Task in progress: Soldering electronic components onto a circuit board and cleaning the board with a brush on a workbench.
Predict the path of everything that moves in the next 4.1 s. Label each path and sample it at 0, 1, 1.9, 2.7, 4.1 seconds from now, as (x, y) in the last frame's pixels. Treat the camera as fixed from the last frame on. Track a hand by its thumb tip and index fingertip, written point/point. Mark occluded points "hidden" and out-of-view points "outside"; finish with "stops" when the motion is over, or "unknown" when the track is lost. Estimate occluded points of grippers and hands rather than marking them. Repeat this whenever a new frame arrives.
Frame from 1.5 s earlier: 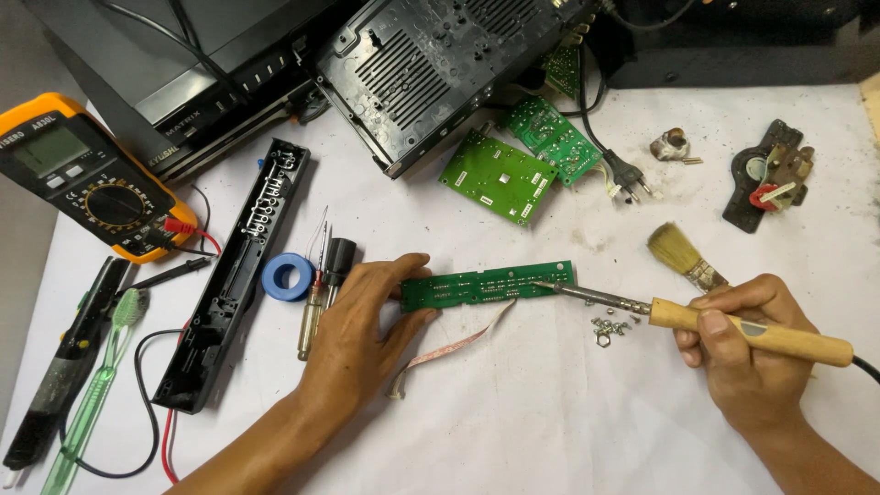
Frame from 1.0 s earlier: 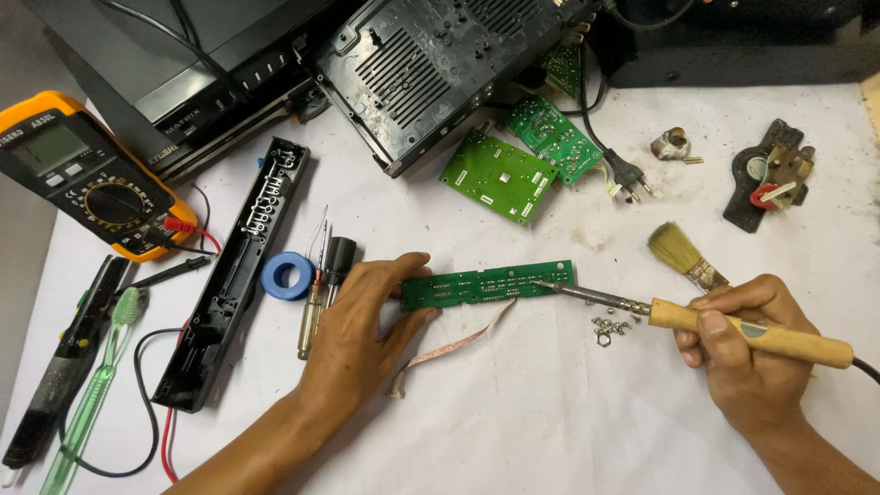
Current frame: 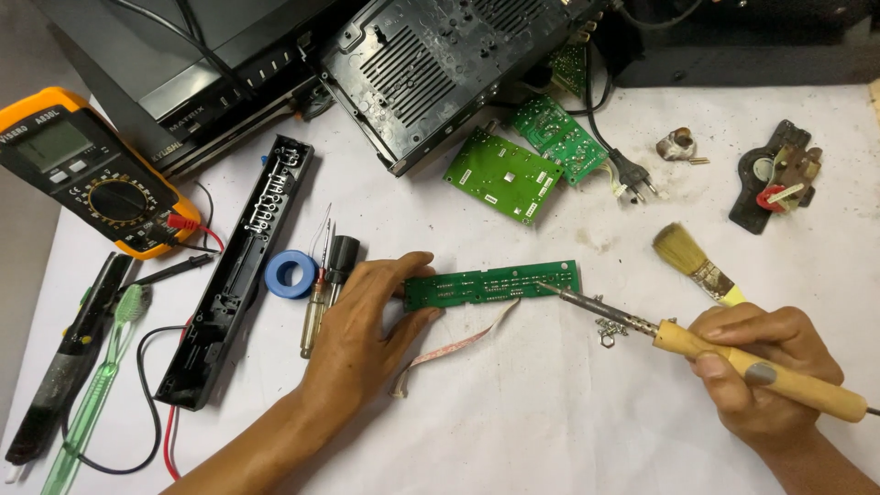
soldering iron with wooden handle: (698, 349) (687, 354) (687, 353) (702, 334) (699, 331)
right hand: (705, 347)/(726, 339) (692, 355)/(707, 342) (692, 355)/(707, 342) (712, 330)/(720, 330) (716, 319)/(728, 327)

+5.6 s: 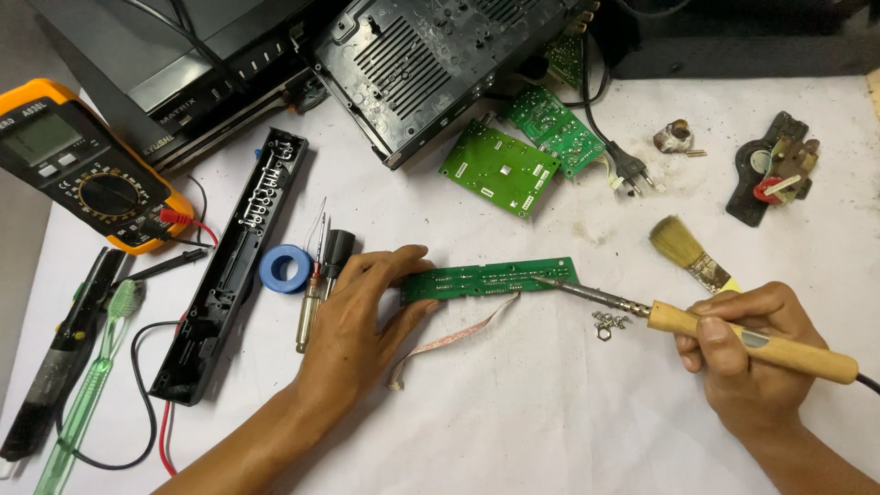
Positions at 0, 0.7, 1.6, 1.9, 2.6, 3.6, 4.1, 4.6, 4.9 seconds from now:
soldering iron with wooden handle: (692, 326) (690, 329) (732, 309) (733, 309) (729, 310) (767, 270) (659, 360) (708, 347) (761, 319)
blue solder spool: (285, 268) (285, 268) (285, 268) (290, 270) (290, 243) (395, 352) (482, 438) (470, 418) (444, 391)
length of thin solder wire: hidden hidden hidden hidden hidden hidden (565, 420) (556, 391) (573, 374)
left hand: (434, 300)/(423, 254) (435, 301)/(424, 255) (296, 235)/(287, 225) (314, 282)/(277, 241) (277, 254)/(305, 207) (381, 377)/(418, 302) (473, 467)/(512, 399) (463, 449)/(492, 378) (440, 420)/(467, 341)
right hand: (707, 313)/(721, 320) (704, 318)/(721, 321) (773, 310)/(754, 315) (771, 309)/(755, 307) (764, 306)/(757, 303) (822, 331)/(771, 276) (585, 424)/(637, 418) (626, 397)/(667, 417) (695, 359)/(672, 362)

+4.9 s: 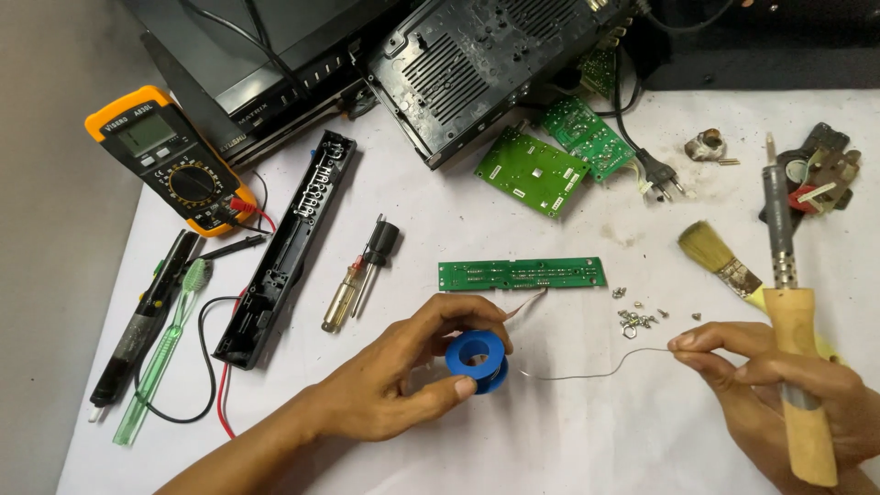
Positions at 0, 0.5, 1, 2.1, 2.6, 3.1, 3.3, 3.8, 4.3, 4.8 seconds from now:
soldering iron with wooden handle: (795, 327) (810, 317) (808, 316) (762, 330) (718, 370) (728, 370) (694, 385) (680, 392) (776, 305) (754, 310)
blue solder spool: (477, 359) (458, 345) (462, 345) hidden (351, 226) stops
length of thin solder wire: (600, 375) (600, 354) (599, 349) (576, 353) (565, 387) (556, 373) (570, 394) (563, 395) hidden hidden
left hand: (472, 385)/(498, 321) (438, 374)/(473, 300) (451, 381)/(471, 299) (424, 282)/(406, 236) (526, 399)/(529, 384) (500, 372)/(481, 339) (556, 439)/(545, 382) (526, 390)/(539, 380) (499, 299)/(508, 271) (509, 271)/(524, 265)
right hand: (725, 365)/(701, 368) (712, 338)/(723, 358) (710, 335)/(729, 358) (665, 352)/(706, 393) (624, 400)/(686, 410) (642, 388)/(694, 420) (632, 413)/(629, 406) (641, 432)/(648, 410) (777, 310)/(783, 298) (768, 301)/(771, 300)

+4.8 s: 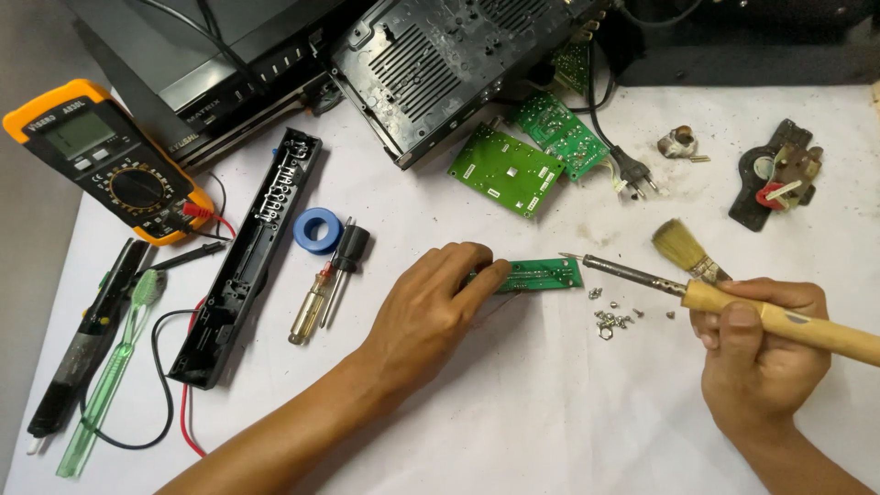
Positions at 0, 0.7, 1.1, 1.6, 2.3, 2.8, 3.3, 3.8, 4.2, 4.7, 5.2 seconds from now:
soldering iron with wooden handle: (726, 307) (708, 319) (702, 318) (699, 320) stops
right hand: (740, 298)/(742, 296) (718, 315)/(733, 307) (707, 314)/(726, 308) (702, 314)/(722, 309) stops

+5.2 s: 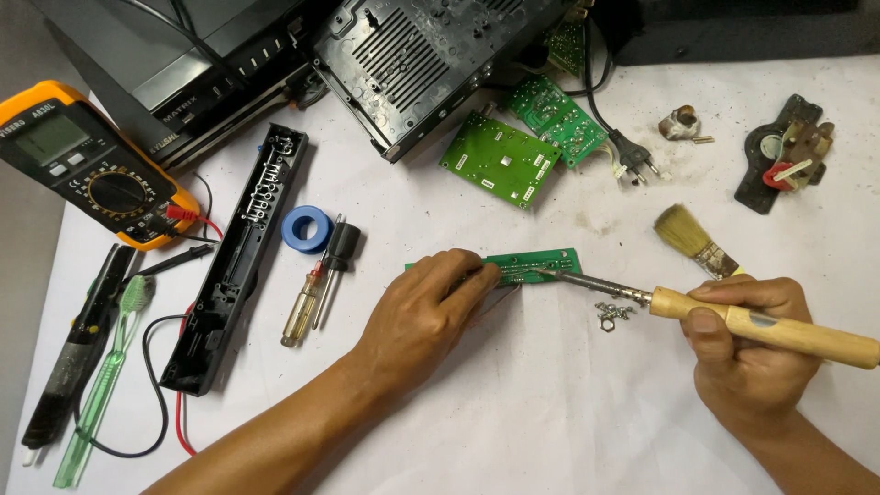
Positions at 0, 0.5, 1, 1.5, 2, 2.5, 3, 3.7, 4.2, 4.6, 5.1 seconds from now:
soldering iron with wooden handle: (698, 312) (705, 312) (701, 312) (700, 312) (715, 308) (720, 304) stops
length of thin solder wire: (516, 271) (517, 270) (515, 270) (515, 270) (517, 268) (516, 269) (515, 273) (567, 384) (500, 376) stops
left hand: (487, 280)/(492, 269) (490, 282)/(492, 269) (489, 282)/(492, 268) (490, 281)/(491, 268) (489, 280)/(490, 267) (488, 280)/(489, 267) (492, 281)/(489, 265) (545, 384)/(524, 404) (464, 275)/(460, 240) (476, 293)/(471, 255) (474, 296)/(474, 256)
right hand: (704, 305)/(722, 298) (711, 306)/(728, 298) (706, 306)/(724, 298) (706, 306)/(724, 297) (723, 302)/(737, 296) (736, 293)/(743, 291) (730, 289)/(736, 290) (729, 290)/(737, 292) (737, 289)/(736, 289) (740, 283)/(752, 289) (740, 283)/(751, 294)

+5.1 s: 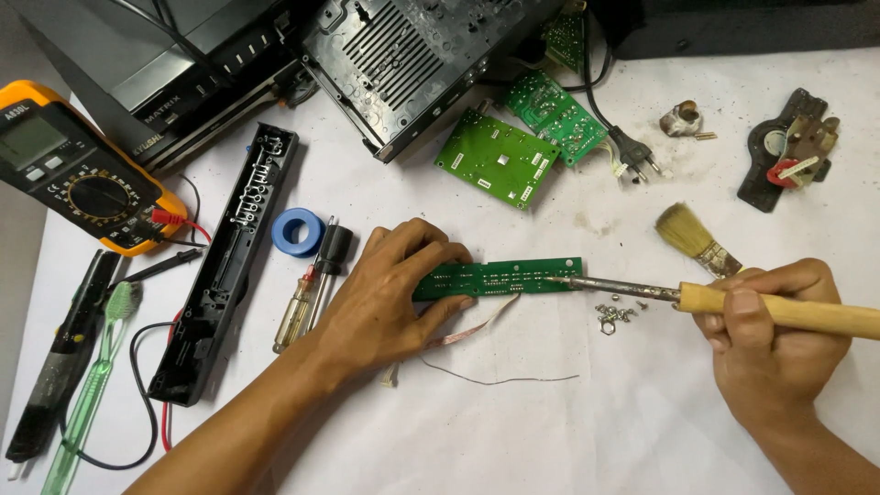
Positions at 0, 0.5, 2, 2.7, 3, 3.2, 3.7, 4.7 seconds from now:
soldering iron with wooden handle: (725, 302) (718, 302) (719, 312) (728, 307) (718, 306) (707, 317) (705, 310) (742, 292)
right hand: (744, 284)/(755, 295) (731, 282)/(746, 294) (732, 294)/(752, 299) (749, 292)/(761, 298) (735, 293)/(743, 298) (733, 310)/(733, 303) (727, 300)/(733, 300) (778, 275)/(765, 289)

